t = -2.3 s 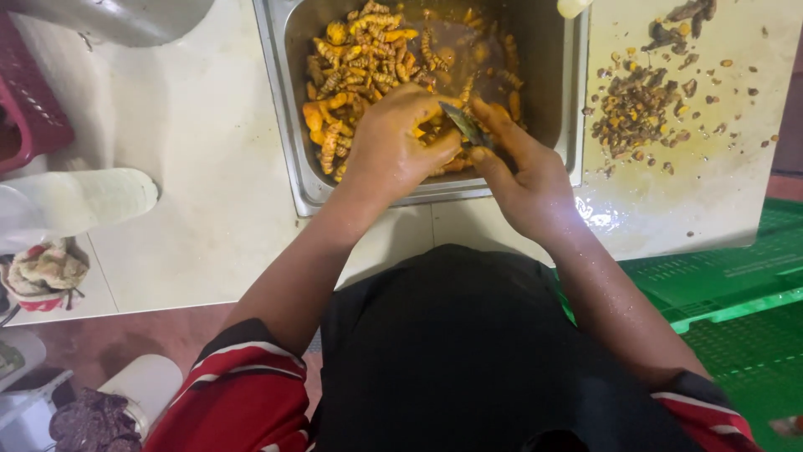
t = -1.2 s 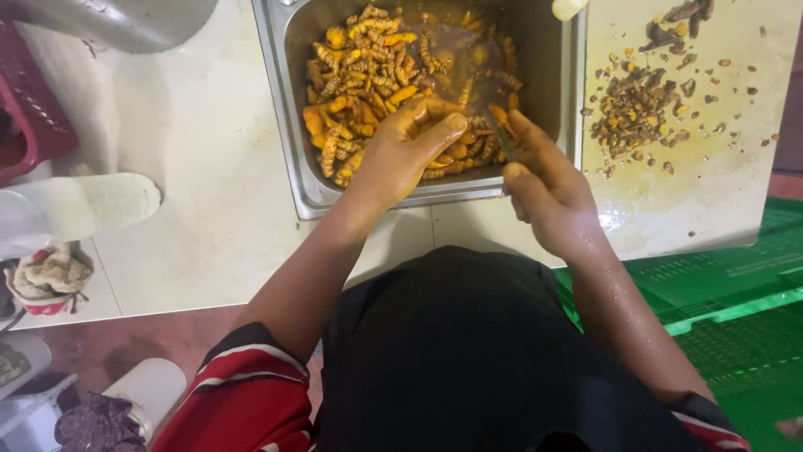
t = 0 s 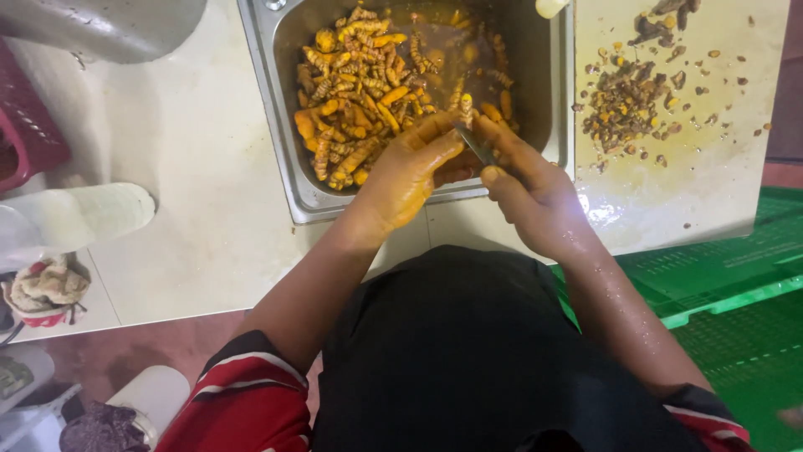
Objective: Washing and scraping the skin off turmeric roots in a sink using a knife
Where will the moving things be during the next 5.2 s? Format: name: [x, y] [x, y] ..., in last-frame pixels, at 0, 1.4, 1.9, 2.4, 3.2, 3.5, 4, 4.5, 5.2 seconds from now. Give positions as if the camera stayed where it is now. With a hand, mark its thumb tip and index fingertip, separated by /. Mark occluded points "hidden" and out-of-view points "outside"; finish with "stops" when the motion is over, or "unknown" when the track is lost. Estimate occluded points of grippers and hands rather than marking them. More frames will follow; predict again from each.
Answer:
small knife with dark handle: [483, 151] [486, 155] [470, 154] [601, 175] [609, 190] [566, 146] [463, 146] [470, 147] [615, 176]
turmeric root: [465, 113] [464, 125] [438, 131] hidden hidden hidden hidden hidden hidden
turmeric root: hidden hidden hidden hidden hidden [408, 86] [453, 123] [454, 129] [448, 130]
left hand: [471, 135]/[473, 116] [466, 138]/[469, 113] [459, 141]/[459, 112] [383, 111]/[355, 68] [325, 71]/[325, 72] [411, 100]/[409, 76] [444, 132]/[449, 108] [453, 140]/[455, 115] [446, 144]/[453, 114]
right hand: [495, 171]/[491, 116] [495, 175]/[489, 117] [482, 177]/[470, 134] [613, 146]/[638, 92] [628, 154]/[654, 120] [549, 153]/[572, 95] [473, 172]/[474, 106] [477, 172]/[479, 118] [639, 120]/[663, 88]

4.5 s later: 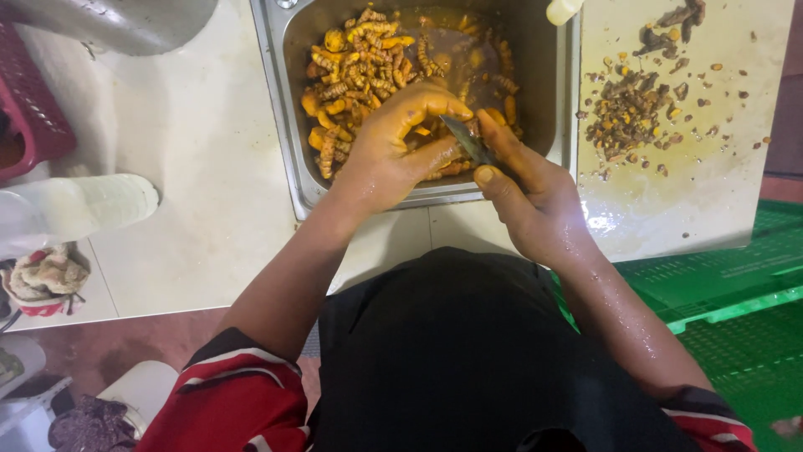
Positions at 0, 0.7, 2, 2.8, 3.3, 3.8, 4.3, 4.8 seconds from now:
small knife with dark handle: [477, 147] [617, 182] [491, 150] [591, 182] [491, 164] [480, 148] [592, 163] [472, 178]
turmeric root: [462, 128] [455, 129] [476, 141] [442, 134] [466, 132] [467, 158] [454, 140] [462, 136]
left hand: [461, 139]/[464, 114] [453, 143]/[461, 114] [479, 160]/[489, 129] [438, 118]/[445, 124] [467, 123]/[478, 115] [463, 134]/[473, 161] [444, 125]/[448, 154] [461, 116]/[469, 134]
right hand: [483, 172]/[486, 119] [642, 127]/[667, 96] [495, 175]/[494, 141] [594, 136]/[595, 126] [498, 185]/[500, 127] [489, 169]/[484, 139] [583, 147]/[615, 95] [481, 199]/[483, 158]

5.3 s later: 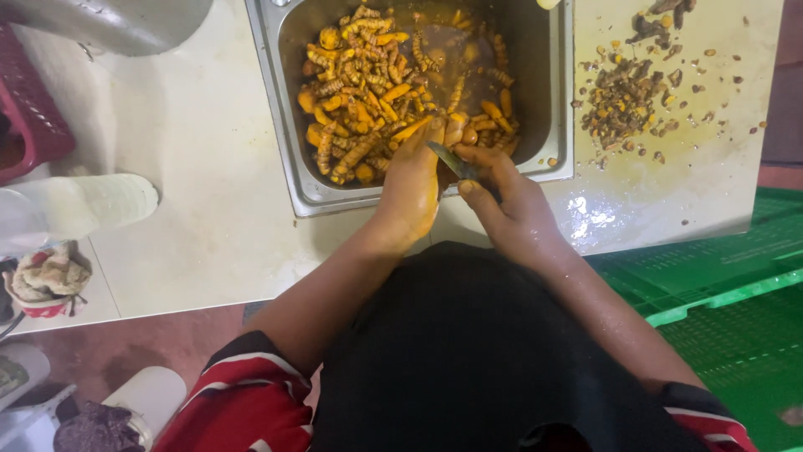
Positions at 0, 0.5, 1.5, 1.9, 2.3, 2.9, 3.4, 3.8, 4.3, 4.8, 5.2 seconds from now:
small knife with dark handle: [460, 167] [508, 193] [503, 125] [476, 141] [501, 135] [598, 188] [591, 197] [573, 144] [482, 143] [491, 131] [607, 162]
turmeric root: hidden hidden [456, 98] [459, 126] [471, 130] hidden hidden hidden hidden hidden hidden
turmeric root: hidden hidden hidden hidden hidden hidden hidden [430, 81] [472, 118] [475, 120] [459, 118]
left hand: [456, 121]/[464, 120] [438, 127]/[449, 135] [460, 113]/[455, 89] [473, 134]/[468, 112] [473, 142]/[470, 119] [312, 81]/[318, 54] [326, 76]/[326, 73] [419, 77]/[433, 54] [476, 139]/[477, 79] [475, 139]/[473, 88] [464, 139]/[467, 96]
right hand: [464, 183]/[461, 150] [509, 161]/[513, 130] [511, 150]/[515, 101] [487, 161]/[480, 117] [509, 149]/[503, 109] [617, 152]/[631, 122] [609, 158]/[607, 134] [570, 149]/[582, 94] [492, 165]/[487, 105] [503, 159]/[495, 113] [605, 128]/[626, 75]

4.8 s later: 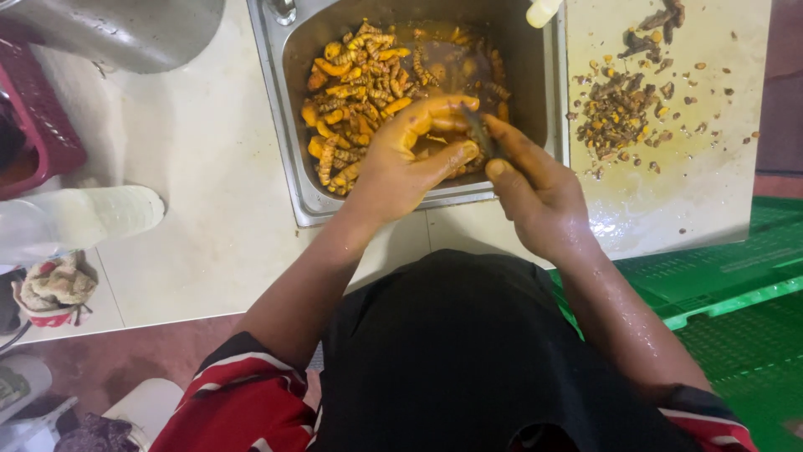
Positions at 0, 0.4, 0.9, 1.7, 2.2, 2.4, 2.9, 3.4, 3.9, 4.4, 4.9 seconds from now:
small knife with dark handle: [486, 142] [599, 171] [488, 155] [491, 171] [489, 176] [486, 174] [500, 169] [600, 192] [487, 169] [479, 162] [479, 157]
turmeric root: [469, 132] [454, 130] [470, 139] [477, 144] [477, 147] [476, 149] [478, 149] [452, 146] [472, 144] [468, 139] [464, 139]
left hand: [469, 149]/[466, 101] [459, 150]/[462, 109] [478, 154]/[474, 118] [477, 157]/[479, 119] [477, 161]/[481, 121] [478, 164]/[484, 127] [475, 159]/[483, 131] [441, 148]/[455, 124] [470, 155]/[467, 124] [476, 156]/[471, 121] [468, 154]/[460, 127]
right hand: [497, 169]/[489, 125] [596, 138]/[615, 88] [498, 169]/[489, 129] [504, 192]/[495, 155] [505, 197]/[488, 159] [502, 196]/[488, 162] [509, 178]/[498, 149] [602, 166]/[622, 119] [505, 194]/[498, 139] [492, 185]/[491, 126] [487, 173]/[479, 127]

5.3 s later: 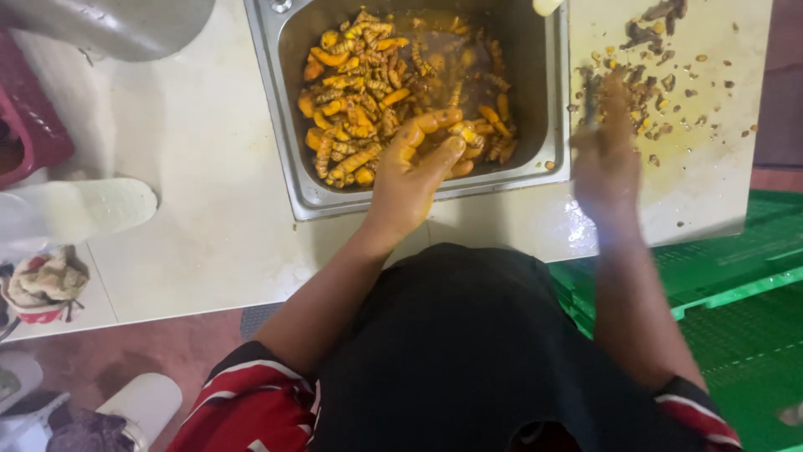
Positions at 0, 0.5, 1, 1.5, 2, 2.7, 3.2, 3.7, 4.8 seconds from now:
small knife with dark handle: [590, 123] [583, 161] [571, 203] [569, 204] [560, 204] [605, 160] [584, 172] [496, 162] [569, 172]
turmeric root: [464, 133] [338, 55] hidden hidden hidden hidden hidden hidden hidden
left hand: [457, 142]/[454, 119] [350, 67]/[338, 52] [392, 158]/[382, 155] [378, 114]/[370, 115] [408, 124]/[414, 125] [413, 130]/[425, 114] [406, 81]/[403, 78] [458, 125]/[470, 92] [449, 116]/[463, 99]
right hand: [589, 139]/[605, 80] [586, 150]/[594, 109] [588, 158]/[596, 134] [587, 159]/[586, 142] [562, 164]/[569, 144] [595, 129]/[600, 121] [577, 148]/[585, 120] [503, 177]/[495, 120] [574, 138]/[588, 89]

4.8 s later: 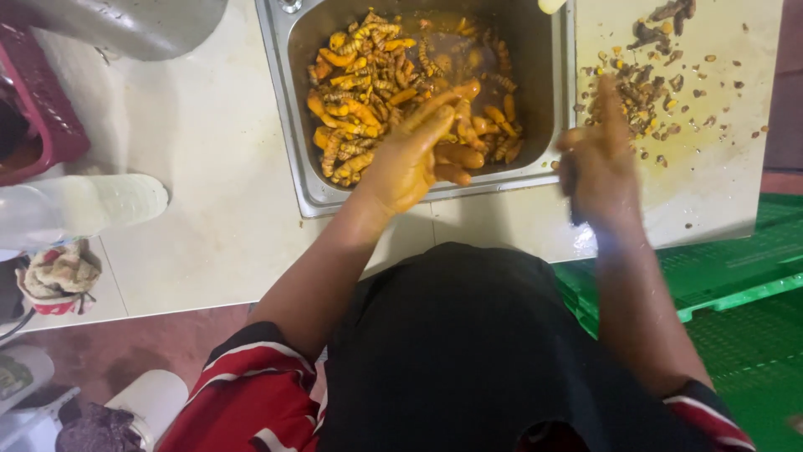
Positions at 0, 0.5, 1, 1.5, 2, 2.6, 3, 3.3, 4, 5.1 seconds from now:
small knife with dark handle: [573, 169] [512, 157] [476, 157] [511, 141] [586, 188] [577, 132] [487, 129] [488, 143] [594, 146] [505, 134]
turmeric root: hidden hidden hidden hidden hidden [426, 41] [465, 114] [469, 125] [470, 122] [479, 132]
left hand: [453, 112]/[467, 96] [455, 102]/[472, 88] [457, 112]/[459, 114] [459, 119]/[457, 116] [367, 54]/[372, 32] [429, 50]/[421, 36] [474, 127]/[470, 92] [477, 135]/[474, 102] [460, 108]/[467, 105] [482, 134]/[479, 122]
right hand: [579, 135]/[593, 85] [513, 173]/[510, 119] [482, 176]/[485, 131] [521, 159]/[515, 123] [608, 147]/[627, 121] [573, 139]/[582, 100] [497, 147]/[494, 93] [500, 158]/[492, 108] [588, 132]/[606, 92] [513, 150]/[505, 111]

